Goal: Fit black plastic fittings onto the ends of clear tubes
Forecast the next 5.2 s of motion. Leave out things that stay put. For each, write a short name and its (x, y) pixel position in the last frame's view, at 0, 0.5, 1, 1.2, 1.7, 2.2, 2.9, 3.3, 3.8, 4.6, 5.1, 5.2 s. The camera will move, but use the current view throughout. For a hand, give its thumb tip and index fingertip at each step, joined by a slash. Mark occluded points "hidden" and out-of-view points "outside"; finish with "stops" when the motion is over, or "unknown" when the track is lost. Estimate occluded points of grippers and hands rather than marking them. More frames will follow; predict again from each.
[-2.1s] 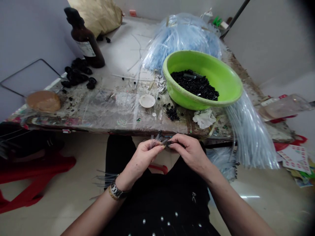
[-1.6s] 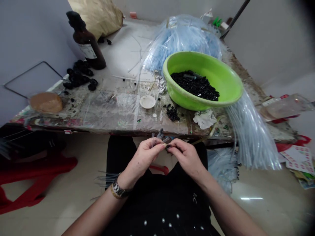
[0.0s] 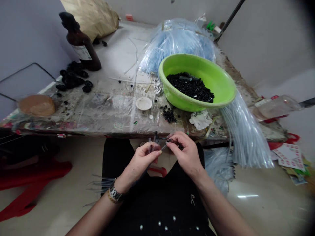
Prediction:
bundle of clear tubes: (154, 146) (152, 144) (150, 142) (149, 141) (147, 138) (140, 137) (136, 138) (136, 138) (136, 137) (143, 137) (144, 139) (145, 139)
black plastic fitting: hidden (178, 121) (175, 118) (177, 118) (173, 117) (156, 104) (145, 103) (144, 103) (144, 105) (156, 129) (158, 131) (159, 131)
left hand: (161, 152)/(160, 151) (159, 147)/(157, 151) (157, 144)/(154, 149) (156, 144)/(153, 147) (153, 142)/(151, 145) (146, 140)/(146, 143) (143, 140)/(143, 143) (142, 140)/(142, 143) (141, 139)/(142, 142) (148, 143)/(149, 145) (150, 144)/(150, 146) (151, 144)/(151, 147)
right hand: (169, 142)/(169, 146) (179, 125)/(177, 124) (176, 120)/(175, 120) (178, 120)/(176, 120) (172, 120)/(173, 118) (157, 106)/(156, 108) (146, 102)/(145, 105) (145, 103)/(144, 106) (147, 104)/(145, 108) (159, 130)/(160, 133) (160, 133)/(161, 136) (161, 133)/(162, 137)

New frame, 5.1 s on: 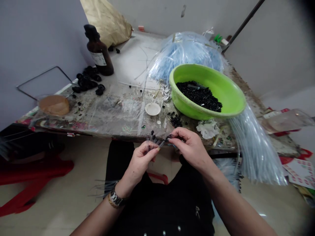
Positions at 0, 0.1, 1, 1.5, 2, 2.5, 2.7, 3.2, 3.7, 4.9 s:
bundle of clear tubes: (154, 144) (154, 144) (158, 149) (158, 148) (158, 149) (159, 150) (160, 151) (159, 150) (159, 149) (164, 151)
black plastic fitting: (168, 136) (169, 137) (170, 147) (171, 146) (170, 149) (171, 152) (170, 153) (170, 151) (166, 150) (174, 154)
left hand: (159, 149)/(159, 152) (160, 150)/(160, 152) (164, 154)/(164, 160) (163, 153)/(163, 157) (165, 154)/(166, 156) (167, 155)/(165, 161) (168, 155)/(165, 161) (167, 155)/(167, 158) (165, 153)/(166, 156) (170, 156)/(169, 160)
right hand: (170, 139)/(171, 142) (171, 139)/(172, 143) (174, 148)/(177, 152) (174, 148)/(177, 153) (174, 151)/(176, 155) (174, 154)/(176, 158) (175, 154)/(176, 160) (175, 154)/(171, 149) (177, 157)/(174, 146) (175, 155)/(173, 157)

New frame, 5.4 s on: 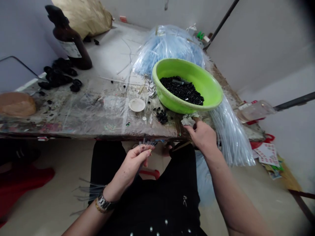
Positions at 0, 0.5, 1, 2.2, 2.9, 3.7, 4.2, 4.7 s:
bundle of clear tubes: (147, 145) (144, 145) (143, 146) (142, 150) (144, 149) (142, 147) stops
black plastic fitting: hidden hidden hidden hidden hidden (164, 121) (166, 124) (157, 139)
left hand: (151, 151)/(154, 149) (149, 150)/(151, 147) (150, 150)/(151, 149) (150, 156)/(150, 149) (150, 155)/(151, 154) (147, 150)/(146, 152) (146, 149)/(146, 151) (148, 150)/(147, 154)
right hand: (185, 126)/(192, 122) (186, 121)/(188, 123) (189, 123)/(191, 118) (156, 146)/(154, 145) (156, 148)/(153, 150) (165, 123)/(164, 122) (166, 127)/(164, 128) (160, 144)/(157, 143)

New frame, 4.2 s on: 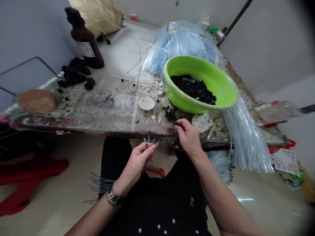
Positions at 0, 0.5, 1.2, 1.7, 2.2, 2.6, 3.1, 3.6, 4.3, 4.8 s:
bundle of clear tubes: (150, 144) (152, 144) (149, 142) (143, 142) (141, 143) (141, 141) (141, 140) (145, 142) (146, 142) (150, 144)
black plastic fitting: (176, 123) (167, 138) (166, 116) (150, 103) (147, 102) (148, 97) (153, 131) (157, 136) (158, 138) (161, 143)
left hand: (155, 147)/(155, 149) (157, 148)/(156, 152) (155, 147)/(154, 151) (149, 146)/(149, 149) (147, 146)/(147, 151) (146, 145)/(147, 149) (146, 144)/(147, 148) (149, 146)/(150, 149) (151, 147)/(152, 151) (153, 149)/(155, 154)
right hand: (175, 126)/(174, 127) (169, 143)/(166, 141) (167, 118)/(167, 119) (152, 102)/(151, 106) (149, 103)/(148, 106) (150, 98)/(147, 102) (155, 131)/(157, 135) (160, 137)/(161, 141) (162, 139)/(163, 144) (164, 143)/(166, 148)

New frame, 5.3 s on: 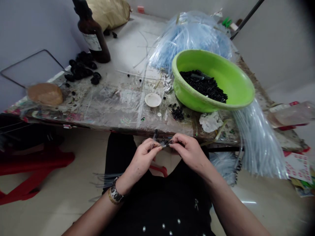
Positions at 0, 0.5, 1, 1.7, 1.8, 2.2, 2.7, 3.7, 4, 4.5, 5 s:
bundle of clear tubes: (157, 142) (156, 144) (157, 146) (156, 145) (156, 146) (158, 147) (161, 148) (157, 147) (155, 145) (154, 146) (159, 147)
black plastic fitting: (168, 143) (166, 145) (166, 149) (167, 145) (167, 145) (168, 149) (168, 150) hidden hidden hidden hidden
left hand: (161, 147)/(161, 154) (162, 149)/(162, 153) (164, 151)/(164, 156) (163, 148)/(163, 153) (164, 149)/(163, 155) (165, 151)/(164, 156) (168, 153)/(167, 158) (164, 154)/(164, 146) (161, 151)/(159, 141) (159, 148)/(154, 142) (162, 152)/(167, 151)
right hand: (171, 144)/(173, 149) (170, 146)/(172, 151) (170, 149)/(171, 153) (173, 148)/(169, 141) (173, 149)/(168, 144) (172, 151)/(171, 157) (171, 152)/(171, 156) (171, 145)/(168, 146) stops

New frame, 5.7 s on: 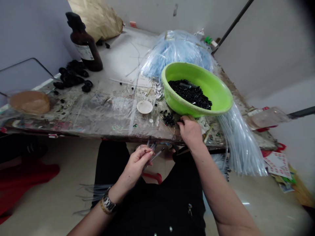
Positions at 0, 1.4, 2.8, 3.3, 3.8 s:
bundle of clear tubes: (152, 151) (141, 148) (142, 146) (146, 147) (147, 147)
black plastic fitting: hidden (147, 106) (151, 134) (154, 139) (155, 142)
left hand: (153, 152)/(154, 155) (145, 149)/(146, 150) (145, 149)/(147, 151) (148, 151)/(149, 154) (149, 152)/(151, 156)
right hand: (180, 123)/(179, 120) (148, 106)/(148, 109) (152, 135)/(153, 139) (155, 140)/(155, 144) (157, 143)/(158, 147)

